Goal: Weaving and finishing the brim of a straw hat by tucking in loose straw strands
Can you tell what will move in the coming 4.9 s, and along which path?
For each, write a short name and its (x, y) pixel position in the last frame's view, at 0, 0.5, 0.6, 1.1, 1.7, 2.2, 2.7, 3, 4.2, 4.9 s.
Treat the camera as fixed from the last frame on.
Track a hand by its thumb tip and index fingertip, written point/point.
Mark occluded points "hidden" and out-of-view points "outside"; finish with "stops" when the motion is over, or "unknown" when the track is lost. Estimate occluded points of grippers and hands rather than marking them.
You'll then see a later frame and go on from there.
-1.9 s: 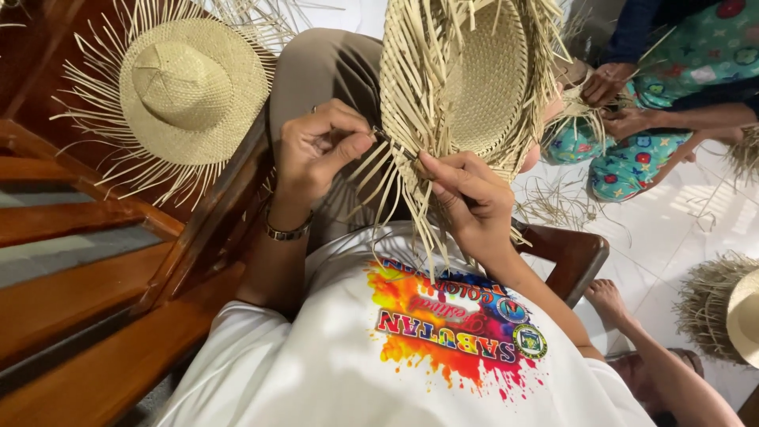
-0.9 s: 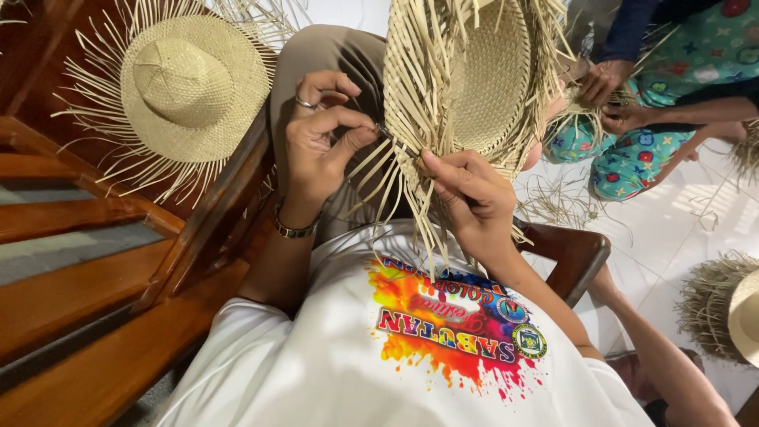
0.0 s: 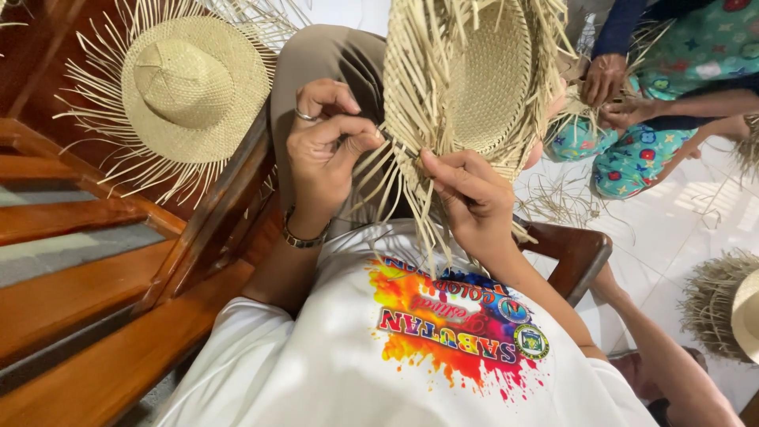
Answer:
small wooden-handled metal weaving tool: (410, 152) (410, 149) (410, 149) (410, 152) (408, 154) (404, 155) (402, 156) (400, 156) (416, 176) (418, 191)
left hand: (379, 134)/(379, 134) (378, 119)/(376, 121) (377, 119)/(375, 120) (379, 126)/(369, 121) (371, 124)/(382, 131) (383, 132)/(378, 127) (376, 128)/(371, 127) (369, 118)/(365, 121) (373, 140)/(377, 155) (368, 127)/(370, 128)
right hand: (437, 176)/(427, 158) (437, 175)/(428, 157) (435, 175)/(428, 155) (433, 175)/(426, 157) (433, 177)/(423, 161) (430, 179)/(420, 159) (422, 181)/(416, 161) (423, 181)/(415, 160) (431, 185)/(420, 186) (422, 203)/(429, 193)

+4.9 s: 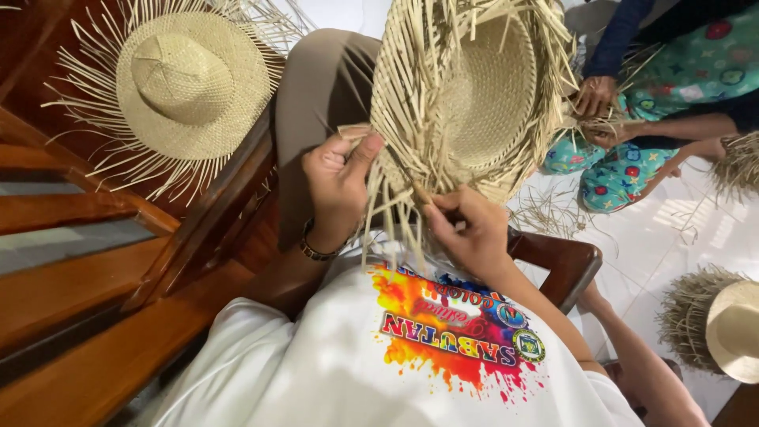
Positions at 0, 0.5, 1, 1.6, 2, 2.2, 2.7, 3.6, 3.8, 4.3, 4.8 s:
unfinished woven straw hat: (472, 95) (462, 93) (458, 93) (469, 97) (475, 84) (510, 75) (568, 93) (565, 99) (568, 101) (562, 102) (555, 104)
small wooden-handled metal weaving tool: (422, 195) (431, 214) (438, 226) (452, 179) (500, 168) (528, 173) (528, 171) (510, 159) stops
left hand: (381, 129)/(382, 130) (367, 127)/(369, 123) (358, 128)/(358, 118) (372, 131)/(377, 133) (393, 124)/(393, 125) (435, 80)/(431, 78) (540, 61)/(513, 59) (504, 62)/(498, 75) (516, 62)/(501, 77) (512, 66)/(505, 72) (503, 73)/(501, 75)
right hand: (426, 207)/(433, 197) (434, 222)/(437, 219) (440, 234)/(444, 233) (446, 201)/(448, 173) (483, 170)/(487, 186) (510, 169)/(524, 181) (507, 162)/(525, 185) (485, 155)/(497, 140) (484, 157)/(493, 151) (486, 155)/(502, 169) (483, 154)/(499, 168)

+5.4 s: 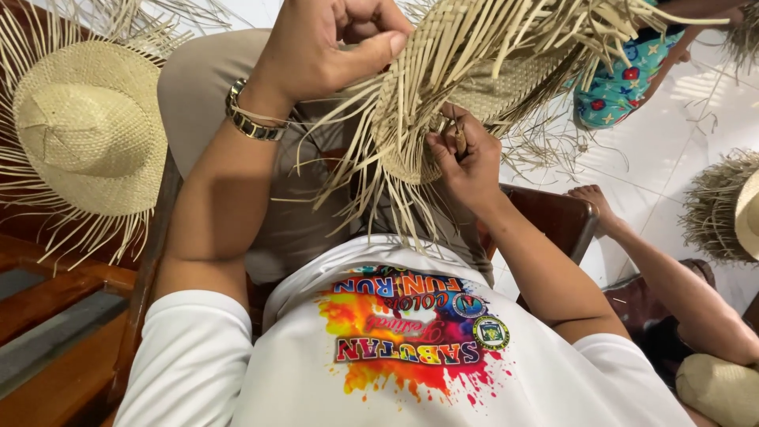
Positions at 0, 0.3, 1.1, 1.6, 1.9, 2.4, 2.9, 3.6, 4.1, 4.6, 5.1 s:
unfinished woven straw hat: (492, 65) (492, 67) (486, 67) (484, 68) (483, 68) (487, 67) (491, 68) (532, 55) (530, 50) (527, 56) (510, 56)
left hand: (402, 38)/(402, 45) (408, 39)/(409, 37) (401, 29)/(397, 43) (411, 28)/(409, 31) (388, 30)/(353, 41) (400, 23)/(388, 41) (411, 24)/(406, 28) (409, 26)/(420, 16) (401, 23)/(409, 11) (397, 24)/(405, 12) (371, 96)/(376, 79)

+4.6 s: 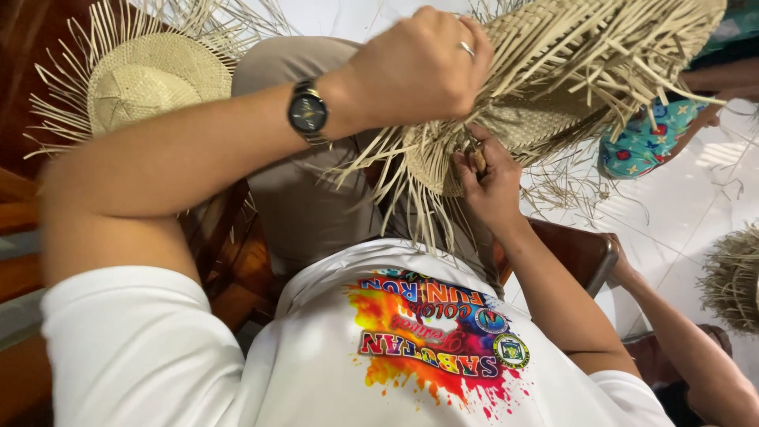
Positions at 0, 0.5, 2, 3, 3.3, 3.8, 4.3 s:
unfinished woven straw hat: (563, 81) (547, 81) (535, 81) (548, 69) stops
left hand: (454, 36)/(462, 27) (419, 96)/(425, 83) (470, 169)/(483, 140) (419, 88)/(433, 72) (408, 92)/(427, 82) (405, 87)/(423, 68) (417, 103)/(429, 90)
right hand: (460, 155)/(483, 173) (455, 154)/(469, 166) (480, 144)/(487, 127) (454, 148)/(468, 166) (451, 147)/(465, 165) (453, 146)/(462, 160) (459, 144)/(467, 154)

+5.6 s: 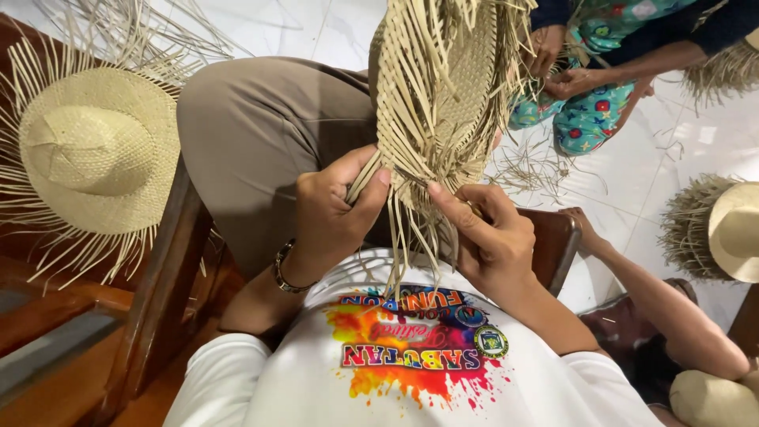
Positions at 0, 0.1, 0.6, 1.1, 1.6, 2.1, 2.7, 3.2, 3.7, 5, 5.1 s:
unfinished woven straw hat: (445, 83) (447, 84) (477, 66) (490, 43) (474, 46) (468, 51) (466, 52) (465, 65) (462, 88) (469, 96) (470, 96)
small wooden-handled metal weaving tool: (422, 181) (424, 182) hidden hidden hidden hidden hidden hidden (426, 164) (434, 166) (435, 165)
left hand: (386, 171)/(394, 153) (388, 171)/(393, 150) (464, 154)/(441, 112) (473, 151)/(478, 115) (460, 150)/(465, 114) (457, 149)/(459, 113) (453, 150)/(456, 115) (423, 152)/(436, 126) (400, 153)/(408, 137) (408, 159)/(418, 138) (407, 159)/(419, 137)
right hand: (468, 206)/(430, 189) (471, 207)/(433, 189) (486, 200)/(462, 166) (464, 180)/(472, 171) (458, 181)/(463, 178) (453, 183)/(457, 185) (451, 183)/(454, 188) (469, 178)/(449, 161) (465, 183)/(436, 173) (479, 190)/(443, 176) (477, 187)/(445, 175)

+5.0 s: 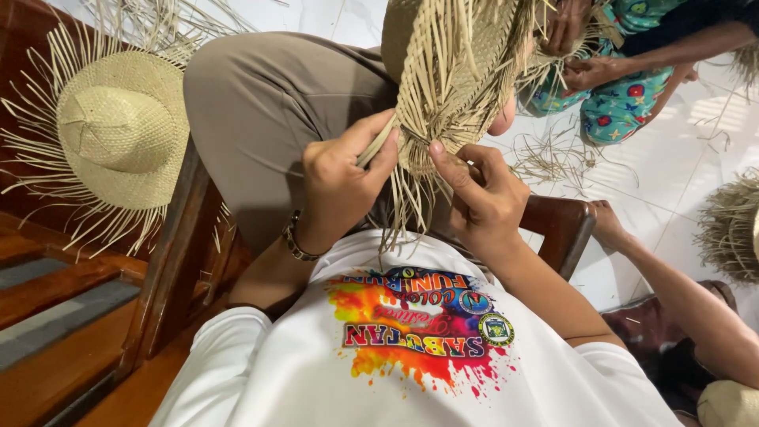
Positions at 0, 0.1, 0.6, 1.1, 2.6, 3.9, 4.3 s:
unfinished woven straw hat: (457, 65) (458, 66) (457, 67) (455, 67) (460, 69) (482, 68) (481, 68)
left hand: (394, 131)/(402, 109) (393, 131)/(404, 108) (394, 127)/(400, 110) (396, 134)/(405, 119) (386, 130)/(402, 129) (396, 150)/(394, 150) (370, 148)/(374, 155)
right hand: (470, 167)/(431, 150) (469, 163)/(433, 149) (456, 157)/(434, 143) (447, 162)/(433, 150) stops

